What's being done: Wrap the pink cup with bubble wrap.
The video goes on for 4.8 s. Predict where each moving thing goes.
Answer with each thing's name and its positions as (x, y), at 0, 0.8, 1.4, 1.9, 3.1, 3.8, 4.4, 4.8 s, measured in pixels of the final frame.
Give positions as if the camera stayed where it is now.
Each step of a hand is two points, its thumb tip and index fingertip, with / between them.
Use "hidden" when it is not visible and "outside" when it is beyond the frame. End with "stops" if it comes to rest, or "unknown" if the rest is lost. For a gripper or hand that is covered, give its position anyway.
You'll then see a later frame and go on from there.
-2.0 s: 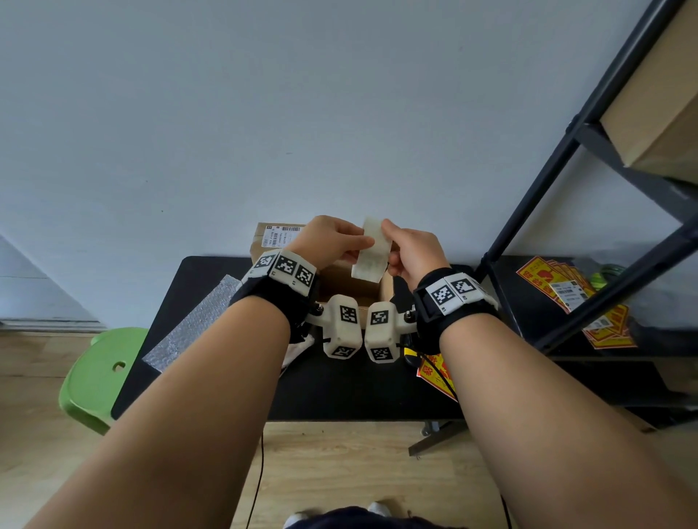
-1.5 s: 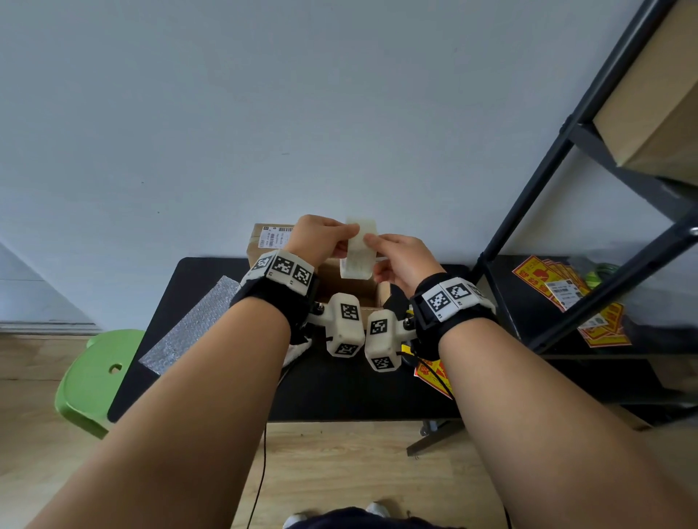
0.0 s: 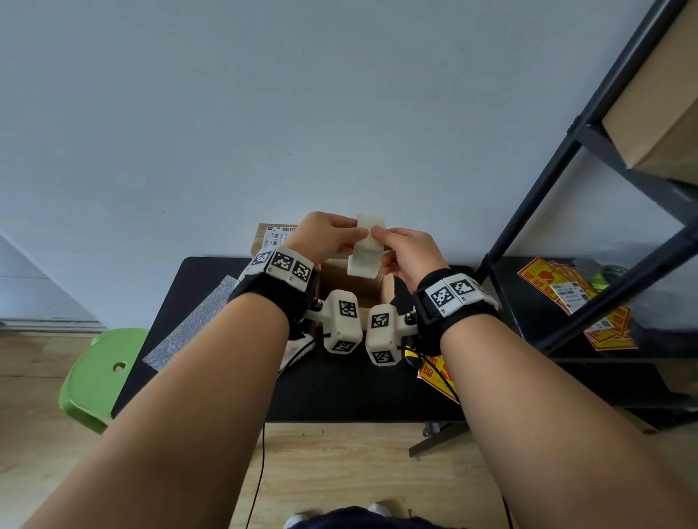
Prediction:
left hand: (365, 231)/(360, 228) (366, 246)/(372, 235) (368, 244)/(371, 234) (363, 225)/(365, 234) (372, 239)/(365, 237) stops
right hand: (372, 229)/(370, 239) (379, 228)/(375, 241) (383, 223)/(378, 235) (370, 228)/(368, 237) (384, 237)/(378, 245) (394, 241)/(386, 249) stops

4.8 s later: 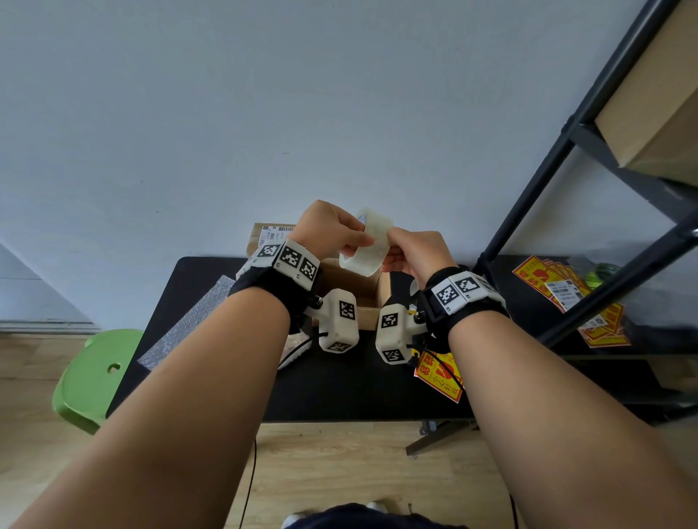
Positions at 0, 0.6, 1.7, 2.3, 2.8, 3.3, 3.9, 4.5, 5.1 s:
clear tape roll: (368, 242) (369, 245) (365, 242) (377, 236) (377, 239) (377, 246) (380, 258) (392, 259) (373, 246)
left hand: (372, 241)/(365, 239) (370, 242)/(363, 238) (363, 245)/(356, 240) (375, 246)/(370, 241) (376, 245)/(367, 242) (374, 251)/(369, 249) (372, 261)/(371, 258) (378, 263)/(377, 253) (361, 248)/(364, 239)
right hand: (389, 243)/(381, 248) (391, 243)/(380, 249) (380, 247)/(371, 249) (400, 250)/(394, 248) (393, 244)/(386, 243) (392, 244)/(386, 245) (390, 256)/(378, 255) (388, 257)/(391, 262) (372, 243)/(371, 246)

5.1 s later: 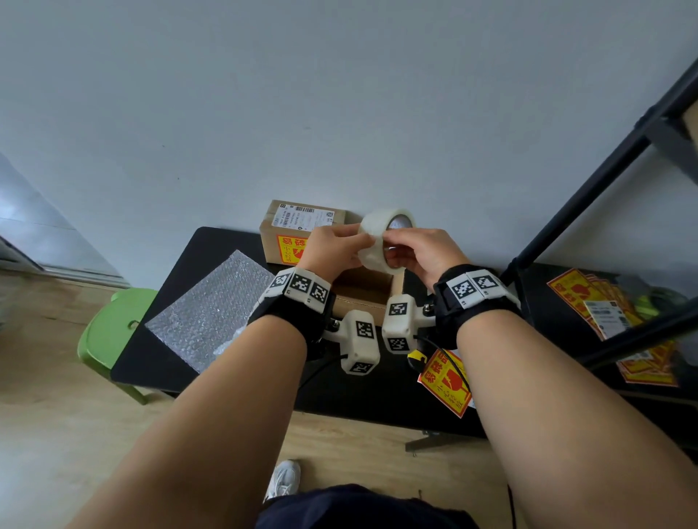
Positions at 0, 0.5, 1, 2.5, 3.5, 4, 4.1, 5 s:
clear tape roll: (385, 240) (375, 232) (372, 241) (368, 230) (369, 232) (374, 230) (374, 228) (388, 226)
left hand: (371, 241)/(376, 231) (354, 235)/(365, 226) (364, 225)/(362, 225) (358, 200)/(362, 213) (357, 205)/(360, 214) (380, 223)/(375, 205) (383, 224)/(368, 217) (384, 211)/(386, 222)
right hand: (384, 236)/(383, 240) (378, 227)/(377, 232) (374, 226)/(371, 226) (364, 221)/(366, 215) (369, 226)/(366, 216) (401, 217)/(387, 212) (395, 209)/(388, 203) (392, 198)/(392, 221)

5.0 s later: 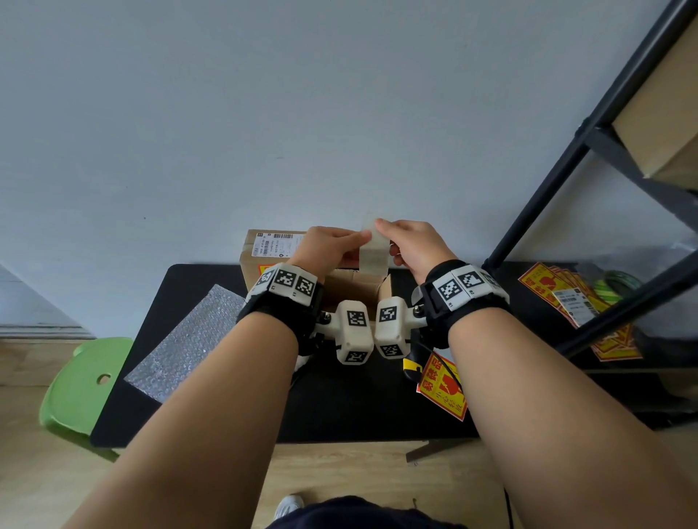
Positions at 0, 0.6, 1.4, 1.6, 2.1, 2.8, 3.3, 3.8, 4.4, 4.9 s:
left hand: (370, 233)/(372, 243) (361, 215)/(364, 231) (355, 218)/(355, 227) (364, 222)/(366, 229) (366, 223)/(365, 229) (371, 230)/(377, 228) (358, 224)/(346, 216) (373, 230)/(357, 209) (356, 220)/(355, 213) (371, 231)/(368, 210)
right hand: (376, 219)/(378, 241) (369, 222)/(366, 232) (367, 236)/(363, 232) (373, 228)/(370, 231) (372, 223)/(367, 228) (378, 217)/(373, 232) (371, 237)/(364, 231) (377, 213)/(373, 230) (370, 238)/(362, 231) (381, 216)/(374, 231)

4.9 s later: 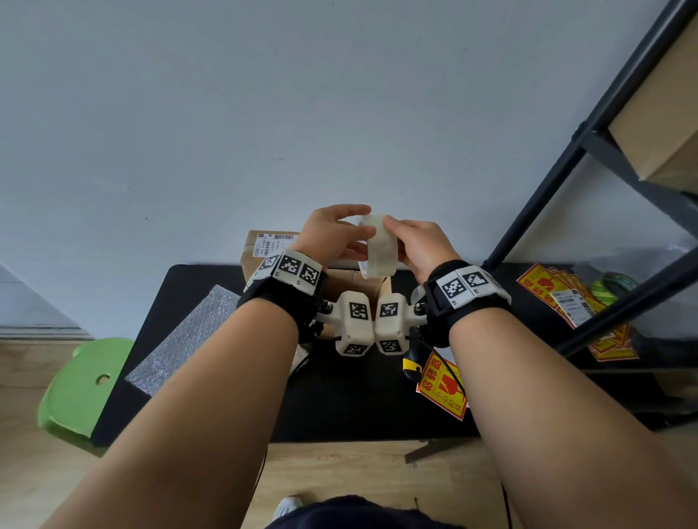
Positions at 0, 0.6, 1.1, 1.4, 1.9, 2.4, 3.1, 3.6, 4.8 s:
left hand: (372, 232)/(368, 211) (367, 232)/(365, 214) (370, 235)/(366, 218) (368, 232)/(362, 215) (372, 234)/(360, 216) (364, 228)/(353, 209) (372, 224)/(356, 212) (348, 227)/(346, 236) (369, 236)/(360, 243)
right hand: (381, 217)/(375, 232) (379, 228)/(374, 232) (379, 220)/(375, 244) (376, 230)/(370, 239) (390, 230)/(384, 236) (390, 244)/(373, 228) (391, 254)/(363, 234) stops

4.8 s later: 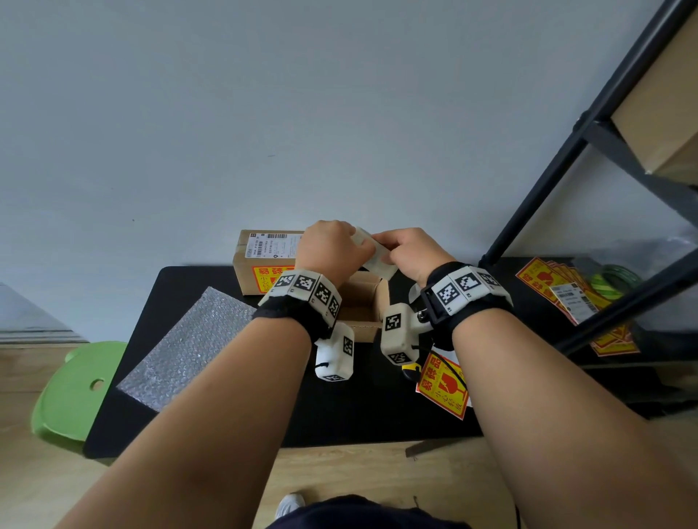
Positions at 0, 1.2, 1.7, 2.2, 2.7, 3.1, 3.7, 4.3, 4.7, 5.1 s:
clear tape roll: (373, 253) (371, 248) (379, 243) (378, 242) (374, 239) (382, 239) (378, 242) (379, 236) (365, 236) (378, 243)
left hand: (364, 237)/(355, 244) (364, 233)/(363, 240) (377, 234)/(371, 237) (378, 229)/(371, 234) (360, 219)/(360, 228) (367, 240)/(358, 220) (356, 224)/(356, 226) (368, 222)/(363, 230) (367, 216)/(351, 208) (375, 226)/(353, 221)
right hand: (390, 257)/(365, 240) (390, 230)/(386, 225) (399, 230)/(394, 234) (396, 228)/(396, 230) (408, 219)/(404, 231) (378, 244)/(381, 233) (377, 248)/(381, 237) (383, 248)/(382, 236) (379, 237)/(374, 236) (380, 238)/(382, 241)

